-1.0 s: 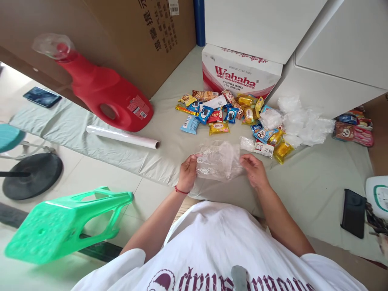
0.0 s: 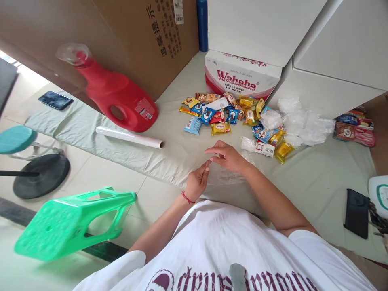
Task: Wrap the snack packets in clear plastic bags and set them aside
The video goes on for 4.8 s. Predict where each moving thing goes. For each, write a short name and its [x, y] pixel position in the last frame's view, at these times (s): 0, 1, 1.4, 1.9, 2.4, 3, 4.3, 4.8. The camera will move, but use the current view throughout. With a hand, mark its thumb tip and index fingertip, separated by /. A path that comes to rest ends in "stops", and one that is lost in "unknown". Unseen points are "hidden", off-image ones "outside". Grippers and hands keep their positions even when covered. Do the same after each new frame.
clear plastic wrap sheet: [222, 171] [217, 160] [218, 174] [223, 181] [228, 173] [237, 160] [236, 162] [231, 166]
left hand: [210, 169]/[213, 162] [189, 150]/[190, 155] [185, 171]/[186, 177] [202, 172]/[197, 165] [211, 159]/[206, 165] [210, 153]/[205, 158] [212, 137]/[210, 139] [216, 149]/[213, 149]
right hand: [211, 158]/[205, 155] [238, 177]/[232, 177] [238, 183]/[237, 170] [219, 170]/[219, 173] [235, 165]/[232, 165] [257, 155]/[258, 156] [207, 188]/[203, 185] [199, 199]/[193, 198]

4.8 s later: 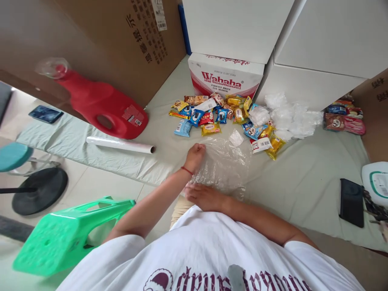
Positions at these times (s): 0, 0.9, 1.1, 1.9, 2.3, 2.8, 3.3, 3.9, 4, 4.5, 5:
clear plastic wrap sheet: [223, 166] [215, 170] [215, 170] [215, 170] [215, 170] [215, 170] [215, 170] [215, 170] [215, 170] [215, 170] [213, 162]
white snack packet: [206, 105] [206, 105] [200, 107] [212, 166] [213, 164] [213, 164] hidden hidden hidden hidden hidden
white snack packet: hidden hidden hidden hidden hidden [210, 107] [209, 165] [211, 166] stops
left hand: [206, 149]/[203, 150] [205, 155]/[203, 144] [204, 155]/[203, 144] [193, 158]/[195, 148] [192, 158]/[194, 148] [193, 158]/[194, 148] [193, 158]/[194, 148] [191, 161]/[192, 151] [190, 162]/[192, 152] [187, 159]/[192, 153] [189, 176]/[195, 169]
right hand: [192, 201]/[186, 200] [215, 114]/[210, 111] [209, 109]/[206, 103] [220, 168]/[216, 159] [205, 110]/[198, 110] [211, 115]/[211, 113] [212, 171]/[209, 161] [216, 175]/[212, 163] [217, 183]/[215, 168] [222, 168]/[219, 170] [221, 157]/[224, 162]

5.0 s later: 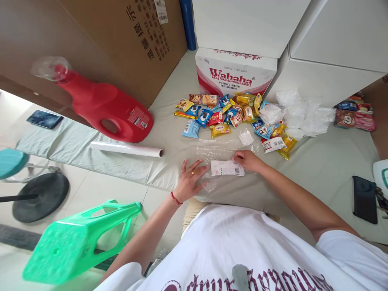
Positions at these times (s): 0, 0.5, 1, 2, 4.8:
clear plastic wrap sheet: [226, 163] [226, 157] [228, 159] [231, 167] [363, 113]
white snack packet: [227, 168] [227, 168] [229, 165] [225, 166] [363, 113]
left hand: [202, 179]/[207, 171] [184, 157]/[176, 150] [220, 166]/[227, 161] [217, 163]/[217, 167] [213, 172]/[215, 171]
right hand: [232, 158]/[235, 163] [239, 146]/[238, 147] [227, 143]/[226, 143] [226, 180]/[220, 177] [324, 111]/[323, 116]

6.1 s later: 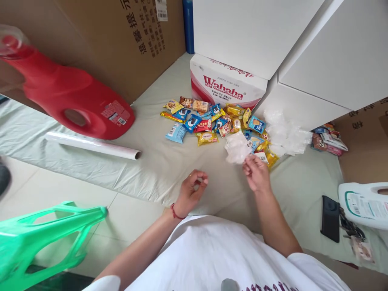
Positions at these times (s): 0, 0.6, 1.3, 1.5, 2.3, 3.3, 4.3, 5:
clear plastic wrap sheet: [239, 150] [246, 172] [231, 175] [229, 174] [224, 174] [216, 175] [214, 182] [206, 186]
small folded plastic bag: [235, 155] [208, 159] stops
left hand: [208, 180]/[209, 179] [206, 159]/[198, 155] [222, 176]/[219, 177] [220, 174]/[216, 183] [221, 187]/[224, 188] [208, 183]/[206, 182] [185, 178]/[180, 180] [184, 164]/[185, 164]
right hand: [247, 158]/[248, 160] [256, 168]/[256, 170] [226, 191]/[235, 173] [237, 175]/[237, 175] [237, 178]/[233, 176] [231, 188]/[229, 177] [232, 170]/[231, 169] [213, 172]/[210, 174]

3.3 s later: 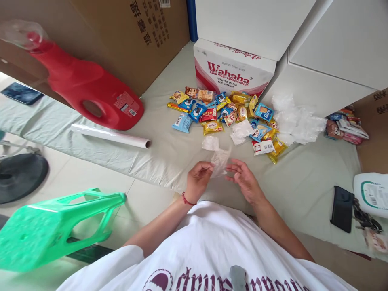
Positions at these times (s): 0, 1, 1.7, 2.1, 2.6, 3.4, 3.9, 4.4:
clear plastic wrap sheet: [220, 162] [219, 170] [211, 174] [216, 178] [224, 183] [235, 175] [236, 178] [232, 186]
left hand: [213, 168]/[211, 168] [190, 165]/[186, 167] [189, 151]/[190, 151] [219, 154]/[226, 151] [218, 159]/[219, 170] [219, 163]/[216, 167] [219, 164]/[216, 172] [217, 161]/[217, 169]
right hand: [234, 173]/[233, 164] [236, 157]/[235, 157] [217, 159]/[215, 161] [223, 171]/[218, 173] [229, 169]/[223, 172] [219, 169]/[219, 163] [219, 170]/[215, 170] [223, 171]/[218, 170]

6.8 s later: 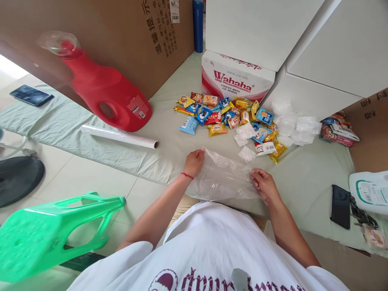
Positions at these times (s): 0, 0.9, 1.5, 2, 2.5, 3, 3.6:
clear plastic wrap sheet: [224, 176] [228, 176] [222, 176] [223, 166] [219, 166] [216, 170] [219, 170]
left hand: [203, 149]/[202, 160] [216, 175]/[212, 172] [203, 155]/[194, 154] [206, 147]/[200, 146] [207, 143]/[202, 141] [205, 152]/[205, 147] [206, 151]/[207, 141]
right hand: [252, 171]/[253, 176] [238, 149]/[241, 150] [243, 151]/[246, 154] [251, 143]/[249, 144] [203, 189]/[197, 179] [203, 181]/[199, 170] [207, 124]/[206, 117]

